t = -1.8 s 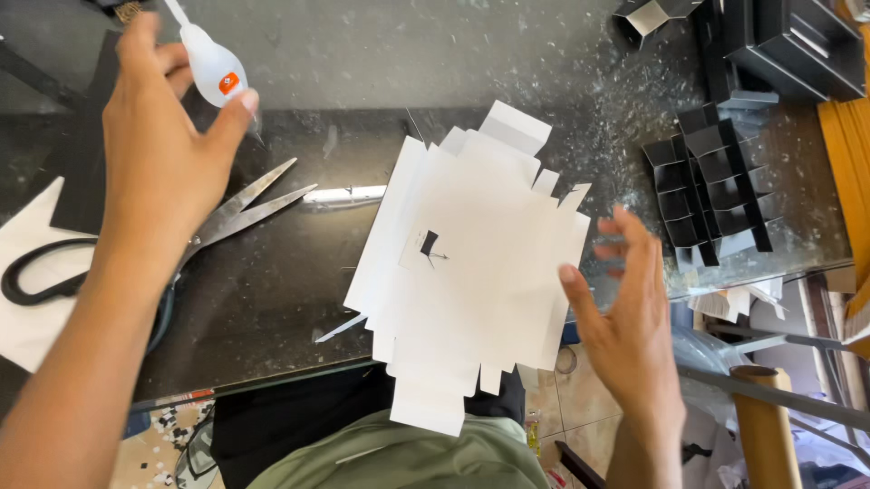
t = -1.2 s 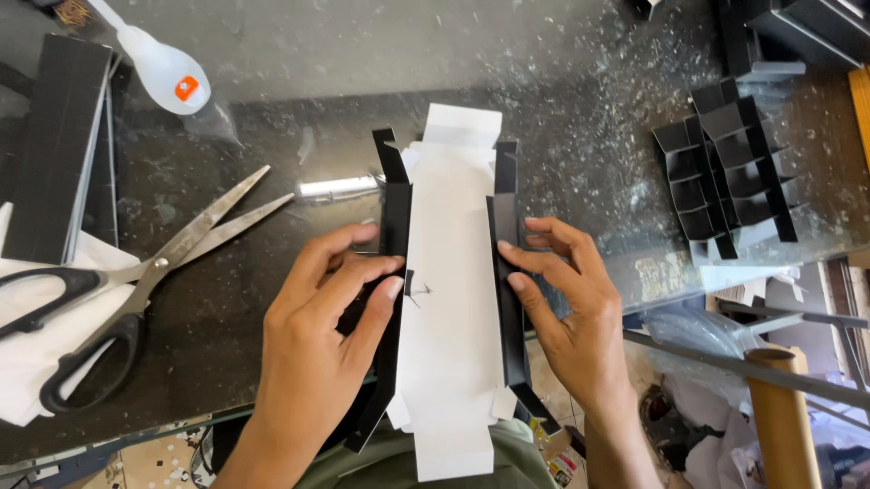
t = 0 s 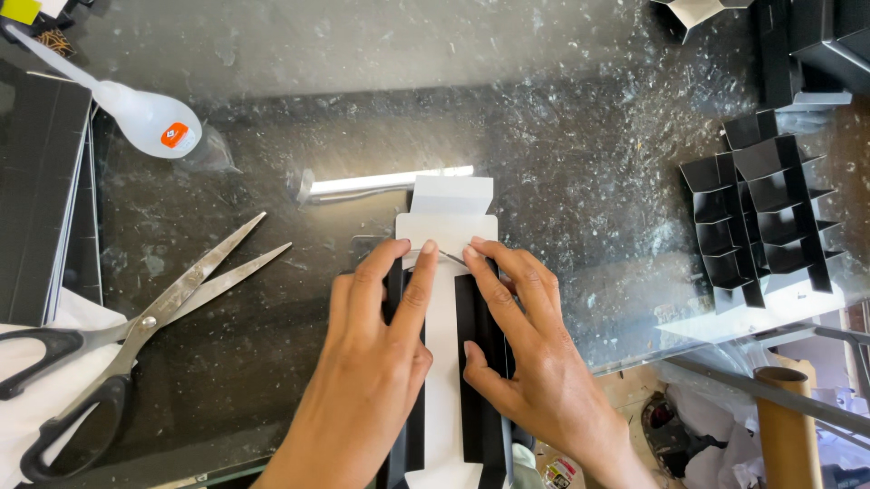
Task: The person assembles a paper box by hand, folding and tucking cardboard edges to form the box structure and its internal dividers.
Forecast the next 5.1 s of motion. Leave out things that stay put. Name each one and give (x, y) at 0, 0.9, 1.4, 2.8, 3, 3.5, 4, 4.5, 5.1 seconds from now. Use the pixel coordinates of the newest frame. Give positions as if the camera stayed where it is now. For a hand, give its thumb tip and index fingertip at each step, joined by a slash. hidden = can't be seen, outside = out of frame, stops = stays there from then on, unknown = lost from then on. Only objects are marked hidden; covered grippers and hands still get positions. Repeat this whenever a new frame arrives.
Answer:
black and white cardboard box tray: (443, 353) (443, 372) (434, 379) (374, 358) (380, 353) (387, 355) (377, 353) (372, 361) (409, 315)
left hand: (405, 339)/(434, 247) (405, 333)/(437, 261) (388, 313)/(404, 268) (432, 421)/(447, 405) (435, 417)/(439, 414) (429, 438)/(396, 371) (476, 433)/(452, 408) (458, 410)/(461, 410) (515, 478)/(472, 399)
right hand: (471, 343)/(468, 254) (489, 286)/(488, 246) (511, 291)/(495, 284) (509, 383)/(489, 384) (510, 386)/(495, 389) (521, 402)/(488, 387) (518, 381)/(471, 374) (509, 397)/(490, 396) (534, 414)/(525, 390)

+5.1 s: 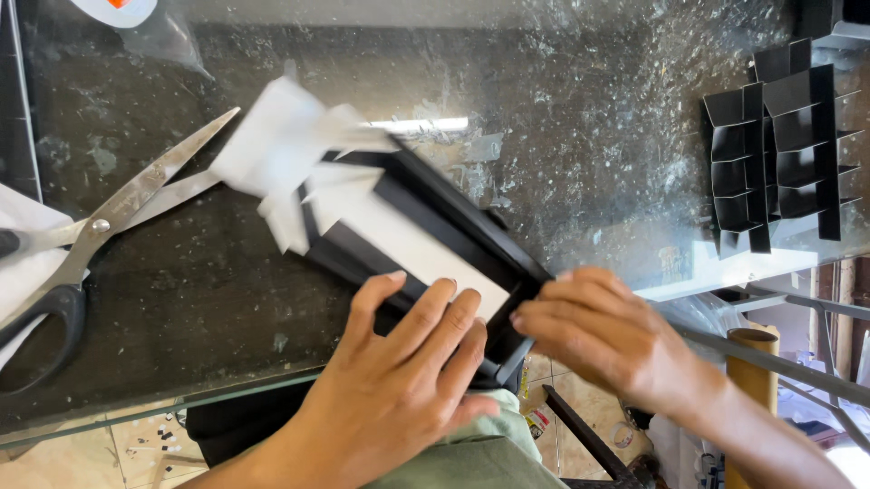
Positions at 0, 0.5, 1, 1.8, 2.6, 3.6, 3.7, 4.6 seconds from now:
black and white cardboard box tray: (401, 244) (498, 212) (510, 203) (513, 215) (458, 245) (425, 269) (425, 267) (416, 272)
left hand: (508, 406)/(468, 325) (468, 359)/(448, 337) (468, 357)/(450, 324) (462, 344)/(449, 327) (456, 349)/(433, 326) (395, 225)/(420, 150) (396, 221)/(419, 148) (395, 222)/(438, 164)
right hand: (528, 348)/(523, 321) (496, 360)/(479, 281) (484, 389)/(482, 274) (480, 381)/(489, 328) (500, 221)/(542, 133) (464, 232)/(469, 170) (461, 232)/(471, 168) (466, 212)/(462, 182)

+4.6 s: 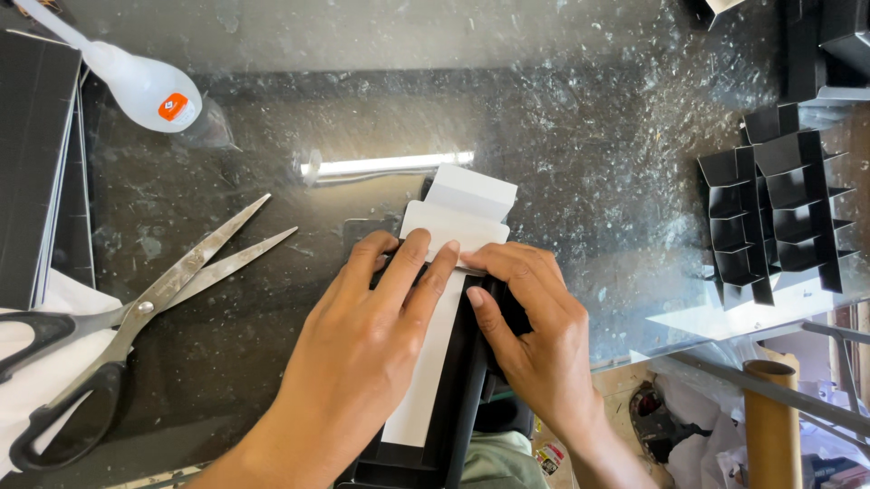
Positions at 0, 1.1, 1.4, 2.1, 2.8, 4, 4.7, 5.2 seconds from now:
black and white cardboard box tray: (428, 346) (421, 373) (402, 391) (370, 336) (381, 335) (376, 342) (376, 337) (476, 294)
left hand: (408, 296)/(447, 243) (391, 275)/(393, 254) (424, 302)/(451, 263) (446, 405)/(450, 392) (391, 422)/(351, 365) (438, 420)/(435, 398) (462, 426)/(437, 390) (443, 412)/(450, 374)
right hand: (475, 289)/(470, 259) (500, 293)/(480, 284) (539, 350)/(494, 328) (502, 380)/(459, 355) (496, 384)/(469, 378) (481, 383)/(466, 388) (497, 384)/(459, 365) (519, 410)/(508, 353)

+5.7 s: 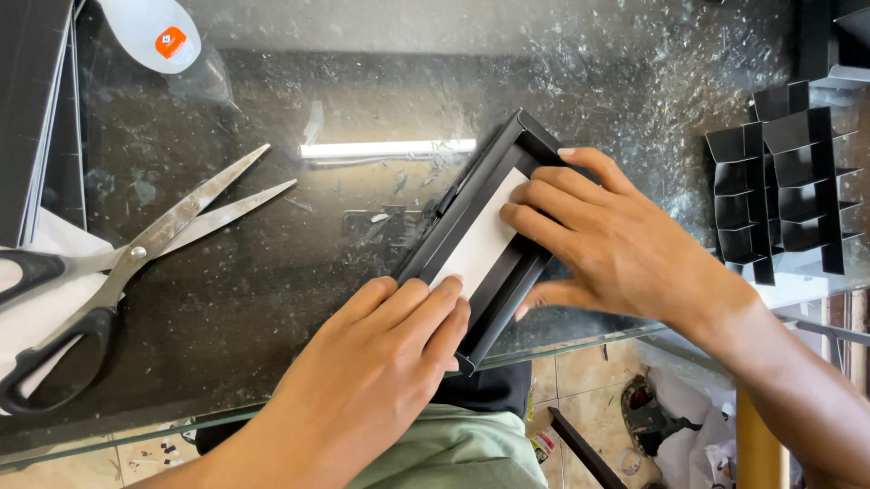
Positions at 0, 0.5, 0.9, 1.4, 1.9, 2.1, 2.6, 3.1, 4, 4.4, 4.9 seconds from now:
black and white cardboard box tray: (476, 242) (482, 242) (491, 239) (494, 233) (517, 243) (535, 255) (603, 291) outside hidden hidden hidden
left hand: (445, 345)/(458, 306) (458, 376)/(442, 334) (436, 337)/(442, 349) (475, 369)/(461, 344) (484, 374)/(460, 353) (483, 374)/(464, 343) (377, 307)/(424, 276) (352, 281)/(367, 269) outside outside outside
right hand: (508, 319)/(508, 218) (453, 389)/(466, 296) (472, 361)/(481, 332) (480, 363)/(471, 327) (486, 346)/(459, 296) (507, 325)/(572, 219) (560, 295)/(567, 262) outside (612, 260)/(605, 243) (599, 258)/(592, 242) (599, 254)/(595, 241)

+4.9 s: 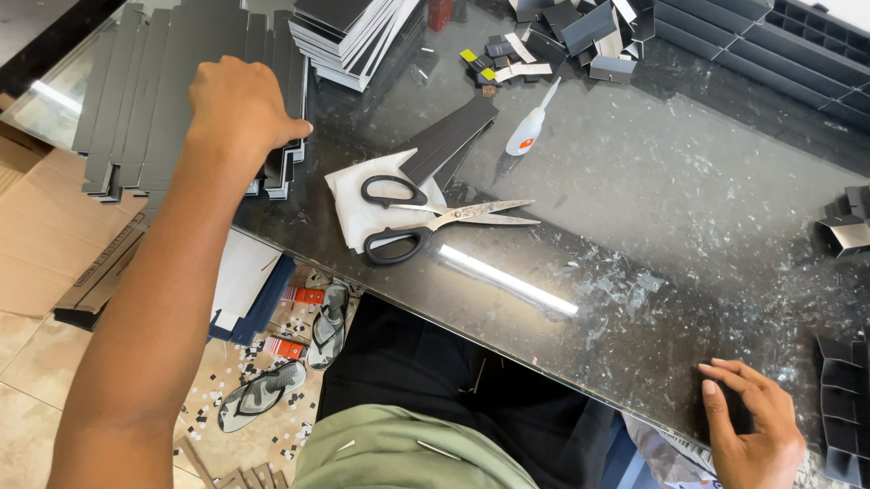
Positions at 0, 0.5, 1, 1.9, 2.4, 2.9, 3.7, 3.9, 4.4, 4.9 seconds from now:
flat die-cut cardboard sheet, white and black: (181, 92) (185, 91) (186, 89) (181, 91) (158, 73) (346, 123) (763, 236) (767, 228) (697, 238) (626, 307)
left hand: (315, 125)/(255, 107) (315, 121)/(255, 104) (312, 122)/(266, 106) (314, 119)/(273, 95) (230, 131)/(247, 99) unknown
right hand: (709, 379)/(708, 367) (712, 379)/(708, 367) (711, 382)/(708, 370) (713, 381)/(706, 370) (712, 383)/(706, 369) (716, 385)/(720, 361) (748, 333)/(788, 315) (745, 342)/(764, 343) (738, 316)/(739, 291) (656, 311)/(639, 300)

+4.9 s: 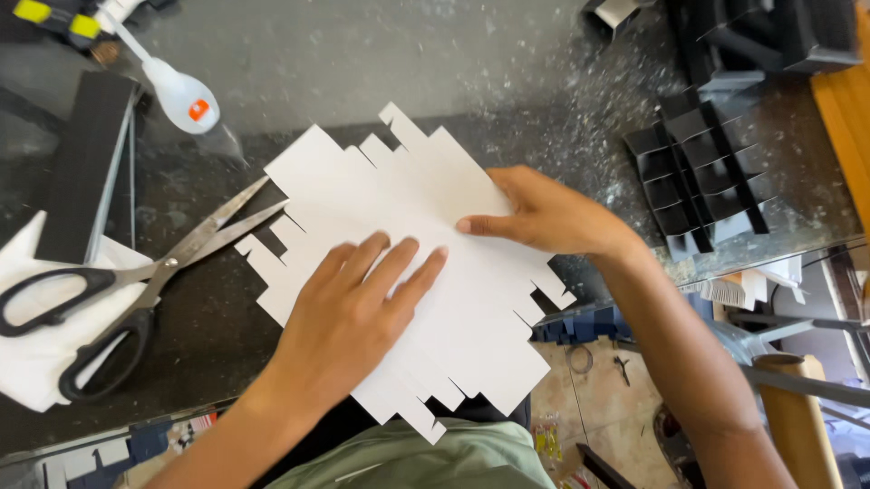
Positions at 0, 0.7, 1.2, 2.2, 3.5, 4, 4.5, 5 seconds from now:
flat die-cut cardboard sheet, white and black: (405, 272) (396, 257) (392, 256) stops
left hand: (398, 281)/(435, 257) (409, 256)/(447, 231) (422, 253)/(443, 226) (429, 257)/(452, 231) (407, 264)/(440, 232) (428, 260)/(437, 230) (417, 265)/(450, 240) (433, 275)/(450, 239)
right hand: (458, 231)/(446, 218) (459, 225)/(467, 230) (459, 233)/(472, 232) (467, 239)/(488, 230) (466, 238)/(478, 222) (467, 237)/(477, 224) (469, 236)/(467, 209) (469, 233)/(462, 204)

